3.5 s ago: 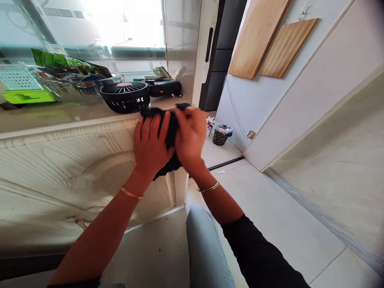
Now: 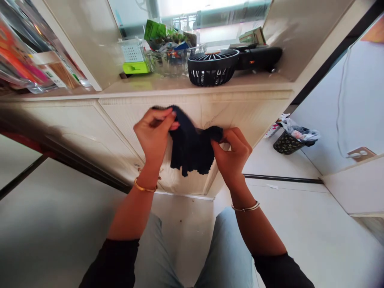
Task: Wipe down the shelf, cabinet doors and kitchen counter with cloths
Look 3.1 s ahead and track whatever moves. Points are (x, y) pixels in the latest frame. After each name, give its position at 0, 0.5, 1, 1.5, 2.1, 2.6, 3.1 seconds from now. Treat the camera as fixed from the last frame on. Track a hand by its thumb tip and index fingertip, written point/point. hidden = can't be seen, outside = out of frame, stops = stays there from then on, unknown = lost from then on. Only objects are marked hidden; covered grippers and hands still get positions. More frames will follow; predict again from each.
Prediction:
left hand: (178, 106)/(173, 108) (177, 108)/(174, 113) (172, 110)/(171, 119) (171, 109)/(170, 118) (175, 108)/(172, 117) (176, 107)/(173, 116) (175, 106)/(172, 114)

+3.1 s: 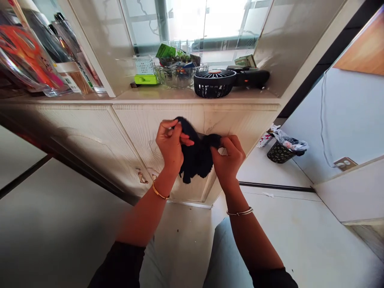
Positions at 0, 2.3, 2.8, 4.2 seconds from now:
dark navy cloth: (196, 154) (187, 135) (197, 152) (189, 147)
left hand: (182, 113)/(178, 120) (195, 142)/(185, 122) (195, 147)/(188, 127) (196, 151)/(193, 137)
right hand: (217, 146)/(217, 149) (198, 143)/(193, 125) (231, 138)/(230, 138) (216, 123)/(217, 127)

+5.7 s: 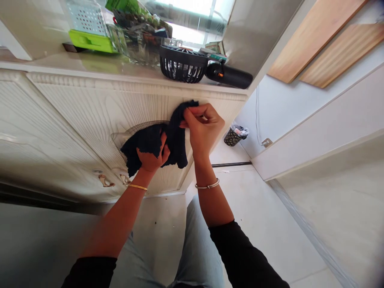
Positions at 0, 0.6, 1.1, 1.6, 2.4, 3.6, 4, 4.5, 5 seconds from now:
dark navy cloth: (163, 140) (171, 134) (141, 126) (122, 156) (112, 174) (65, 159) (5, 143) outside outside
cream wood-grain cabinet door: (36, 146) (36, 146) (36, 146) (36, 146) (36, 146) (33, 154) (27, 158) (38, 170) (52, 169)
left hand: (167, 145)/(164, 133) (173, 135)/(166, 116) (139, 130)/(134, 109) (120, 156)/(116, 147) (95, 186)/(94, 177) (99, 185)/(95, 185) (98, 188)/(94, 187) stops
right hand: (190, 112)/(191, 117) (216, 96)/(212, 99) (137, 125)/(157, 105) (114, 171)/(114, 157) (106, 179)/(110, 164) (41, 143)/(36, 111) outside outside outside

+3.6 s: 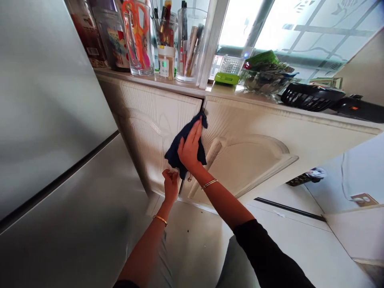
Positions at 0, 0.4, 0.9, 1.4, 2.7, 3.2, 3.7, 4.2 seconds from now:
dark navy cloth: (186, 146) (180, 128) (164, 117) (143, 110) (185, 127) (201, 175) (233, 174) (187, 134)
cream wood-grain cabinet door: (156, 138) (154, 139) (156, 148) (161, 150) (157, 141) (159, 139) (158, 139) (157, 137)
left hand: (175, 172)/(171, 171) (174, 174)/(171, 173) (173, 175)/(171, 174) (174, 175)/(171, 173) (178, 168)/(176, 167) (176, 170)/(175, 168) (177, 168)/(175, 166) (178, 167)/(176, 164)
right hand: (180, 132)/(187, 114) (168, 103)/(168, 92) (120, 87)/(123, 90) (109, 87)/(121, 106) (172, 119)/(165, 110) (208, 154)/(207, 158) (251, 155)/(243, 159) (187, 134)/(182, 123)

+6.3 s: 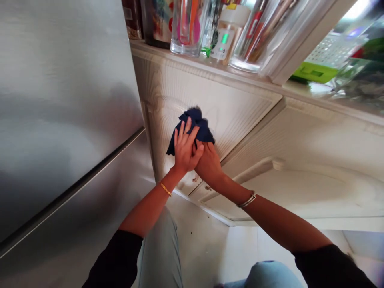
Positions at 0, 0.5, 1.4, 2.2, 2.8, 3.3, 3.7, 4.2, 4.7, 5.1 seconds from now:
dark navy cloth: (192, 130) (158, 111) (162, 95) (220, 96) (195, 167) (201, 152) (206, 150) (212, 142) (208, 146) (207, 155)
left hand: (204, 146)/(201, 124) (158, 109)/(152, 92) (167, 106)/(161, 78) (237, 115)/(233, 77) (199, 179)/(204, 169) (205, 168)/(211, 156) (204, 165)/(211, 150) (202, 161)/(208, 144) (202, 160)/(203, 148) (203, 161)/(203, 150)
right hand: (194, 152)/(188, 143) (165, 119)/(153, 114) (169, 114)/(164, 102) (217, 121)/(213, 108) (197, 180)/(196, 172) (202, 170)/(201, 163) (203, 168)/(202, 157) (201, 164)/(203, 152) (201, 167)/(199, 156) (201, 172)/(201, 159)

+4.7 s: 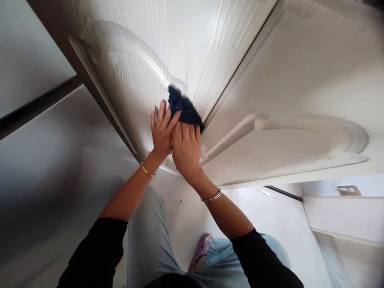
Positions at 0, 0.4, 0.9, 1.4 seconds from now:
dark navy cloth: (184, 112) (183, 123) (177, 141) (178, 130)
left hand: (177, 130)/(179, 116) (180, 132)/(180, 119) (174, 149)/(174, 143) (178, 138)/(176, 130)
right hand: (177, 138)/(174, 125) (177, 143)/(177, 129) (164, 157)/(166, 151) (164, 144)/(166, 144)

